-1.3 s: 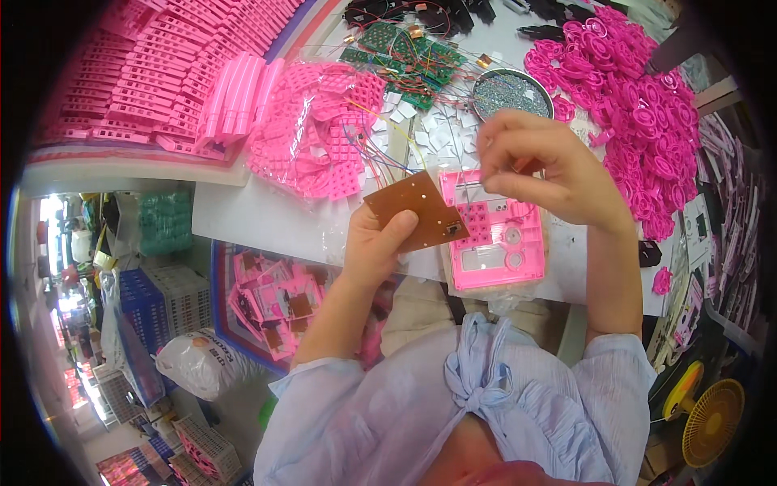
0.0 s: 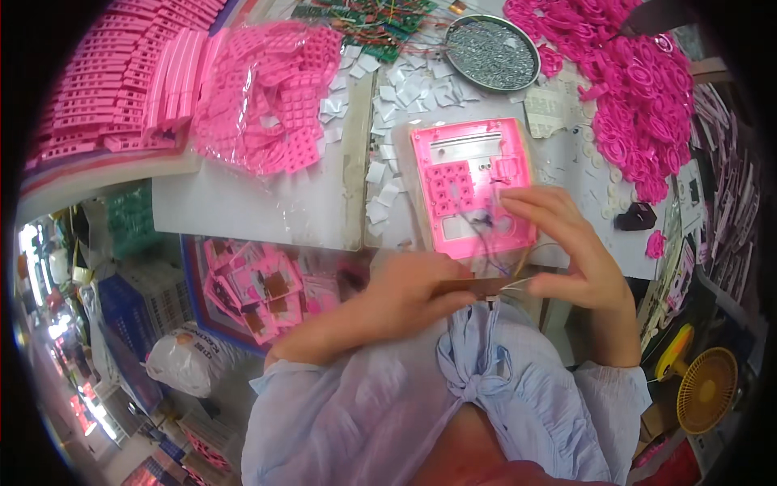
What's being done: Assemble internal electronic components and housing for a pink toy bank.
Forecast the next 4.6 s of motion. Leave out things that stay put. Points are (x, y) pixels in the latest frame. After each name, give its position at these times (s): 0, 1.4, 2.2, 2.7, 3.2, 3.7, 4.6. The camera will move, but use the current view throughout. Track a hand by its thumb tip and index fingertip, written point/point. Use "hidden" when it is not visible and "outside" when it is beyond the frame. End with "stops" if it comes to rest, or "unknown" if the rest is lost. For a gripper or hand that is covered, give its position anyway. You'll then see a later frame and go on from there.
brown circuit board with wires: (471, 287) (454, 184) stops
dark gray electric screwdriver: (656, 17) (656, 17) (656, 17) (656, 17) (656, 17) (618, 142) (594, 220)
left hand: (464, 297)/(468, 283) (445, 255)/(448, 212) (467, 149)/(457, 133) (511, 44)/(503, 42) (448, 214)/(448, 207) (456, 218)/(455, 212) (460, 240)/(452, 169)
right hand: (513, 259)/(510, 233) (479, 164)/(467, 131) (465, 239)/(461, 188) (460, 239)/(458, 190) (509, 197)/(507, 137) (588, 143)/(549, 85) (473, 230)/(488, 203)

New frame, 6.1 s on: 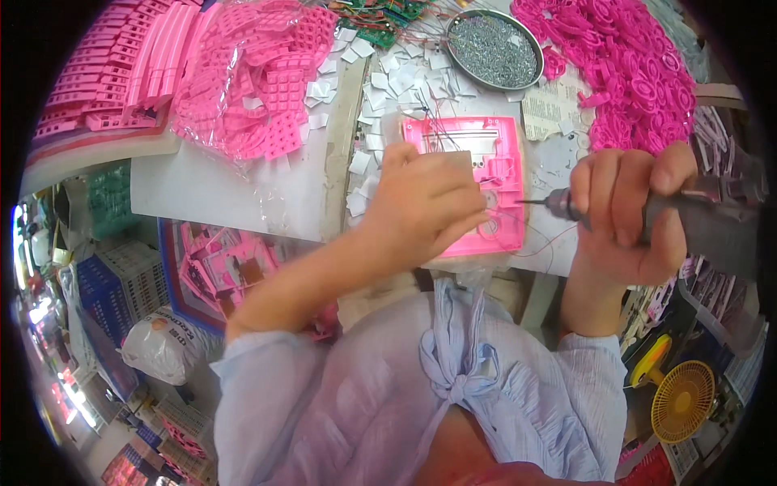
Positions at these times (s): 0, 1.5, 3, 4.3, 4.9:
dark gray electric screwdriver: (674, 219) (598, 155) (622, 193) hidden hidden
left hand: (472, 207)/(480, 199) (437, 201)/(435, 200) (446, 198)/(445, 192) (436, 213)/(433, 197) (439, 218)/(437, 207)
right hand: (669, 228)/(663, 174) (488, 170)/(504, 142) (593, 229)/(552, 163) (450, 199)/(433, 176) (457, 206)/(459, 201)

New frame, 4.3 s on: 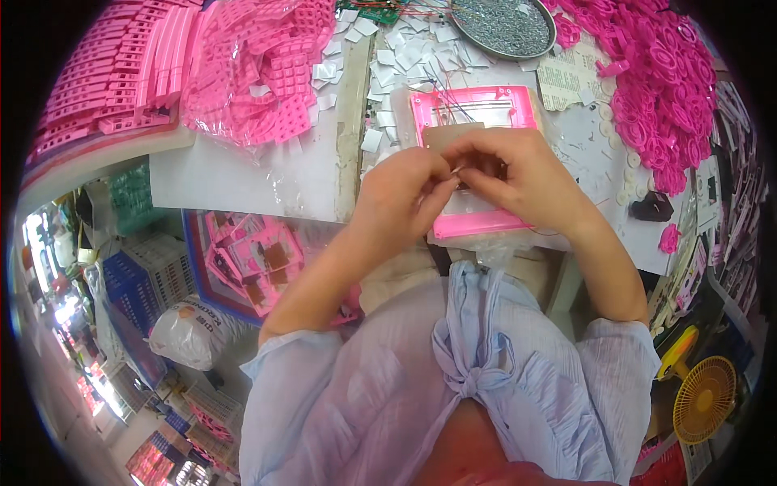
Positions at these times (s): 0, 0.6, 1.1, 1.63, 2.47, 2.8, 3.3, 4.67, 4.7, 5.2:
small copper contact switch with red wire: (460, 174) (460, 182) (464, 181) (466, 183) (464, 184) (465, 185) (455, 204) (448, 202) stops
left hand: (452, 189)/(448, 172) (455, 194)/(453, 183) (444, 193)/(446, 182) (453, 200)/(453, 189) (445, 198)/(445, 189) (457, 198)/(456, 188) (446, 190)/(457, 177) (404, 212)/(406, 208) (404, 211)/(406, 208) (416, 207)/(427, 193)
right hand: (465, 173)/(446, 150) (474, 182)/(476, 176) (480, 180)/(480, 178) (479, 183)/(481, 178) (479, 183)/(482, 174) (475, 196)/(472, 178) (474, 217)/(469, 202) (479, 238)/(460, 205) (479, 239)/(459, 206) (474, 242)/(455, 202)

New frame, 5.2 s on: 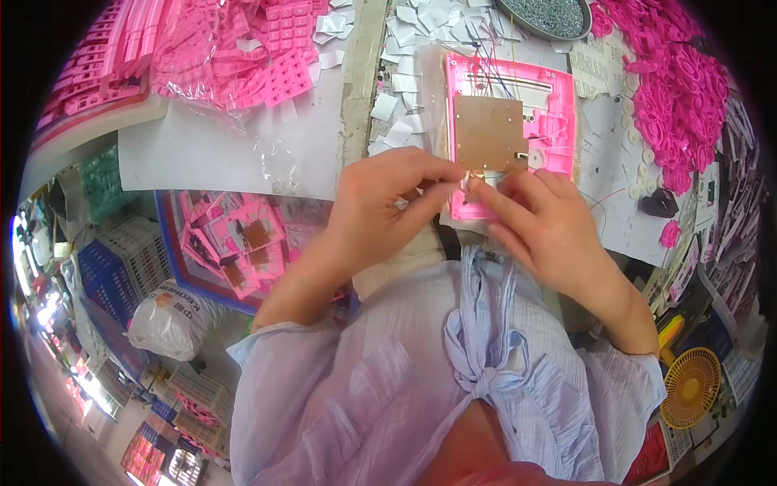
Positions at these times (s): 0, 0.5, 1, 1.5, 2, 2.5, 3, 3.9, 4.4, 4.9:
left hand: (439, 186)/(453, 171) (461, 186)/(468, 170) (453, 204)/(475, 189) (453, 208)/(471, 189) (511, 236)/(537, 217) (490, 148)/(495, 127) (467, 50)/(460, 33) (514, 94)/(507, 76) (503, 89)/(500, 80) (507, 98)/(504, 91)
right hand: (496, 228)/(481, 183) (502, 229)/(508, 185) (544, 218)/(549, 207) (543, 219)/(550, 213) (567, 236)/(557, 210) (502, 79)/(522, 76) (501, 149)/(492, 128) (555, 72)/(537, 35) (519, 62)/(500, 48) (535, 143)/(540, 138)

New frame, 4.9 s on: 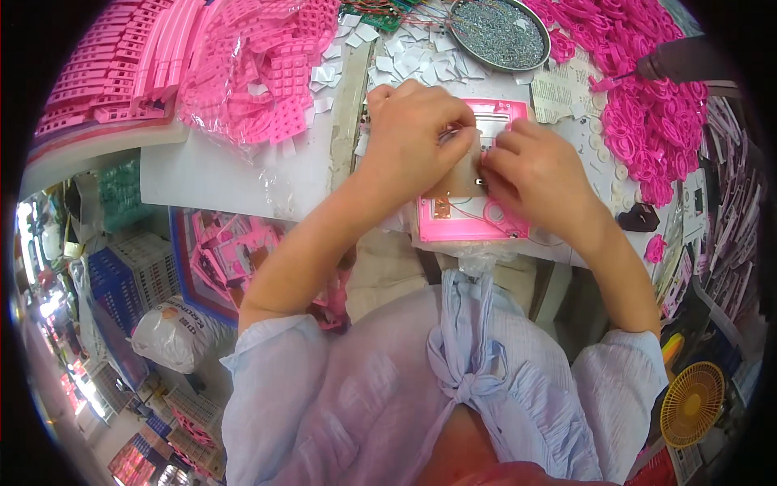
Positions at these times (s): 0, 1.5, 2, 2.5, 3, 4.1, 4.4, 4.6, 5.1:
left hand: (465, 132)/(461, 126) (469, 134)/(462, 134) (464, 130)/(457, 129) (477, 127)/(469, 121) (481, 132)/(476, 127) (476, 134)/(477, 132) (470, 129)/(474, 124) (470, 123)/(464, 117) (472, 101)/(470, 92)
right hand: (495, 169)/(499, 165) (508, 172)/(501, 158) (509, 172)/(500, 156) (505, 153)/(503, 138) (503, 159)/(500, 145) (563, 181)/(559, 163) (540, 180)/(538, 162) (496, 169)/(494, 150) (498, 165)/(489, 145)

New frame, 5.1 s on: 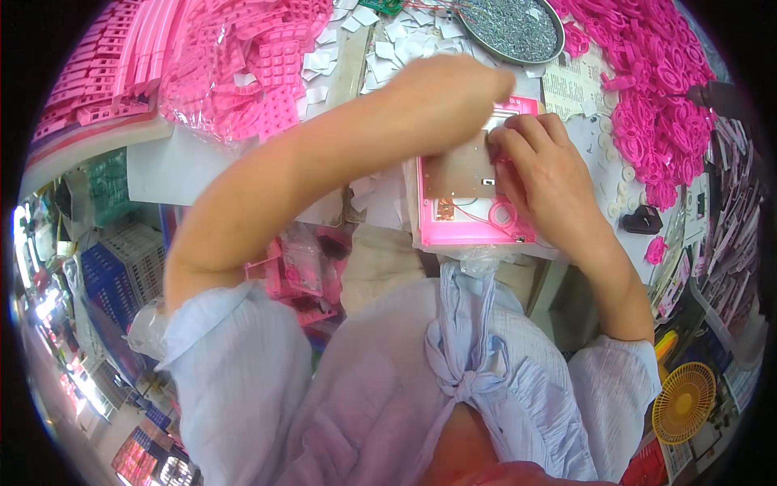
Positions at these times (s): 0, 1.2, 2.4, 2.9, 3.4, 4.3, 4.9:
black plastic mechanism: hidden hidden hidden (477, 161) (469, 167) (460, 174) (474, 179)
left hand: (481, 94)/(478, 83) (467, 129)/(466, 122) (435, 128)/(433, 119) (452, 138)/(450, 132) (446, 152)/(457, 139) (459, 143)/(454, 135) (503, 27)/(492, 20)
right hand: (505, 163)/(497, 142) (500, 142)/(489, 115) outside (541, 149)/(538, 122) (503, 169)/(493, 132) (486, 193)/(474, 148) (620, 182)/(664, 132)

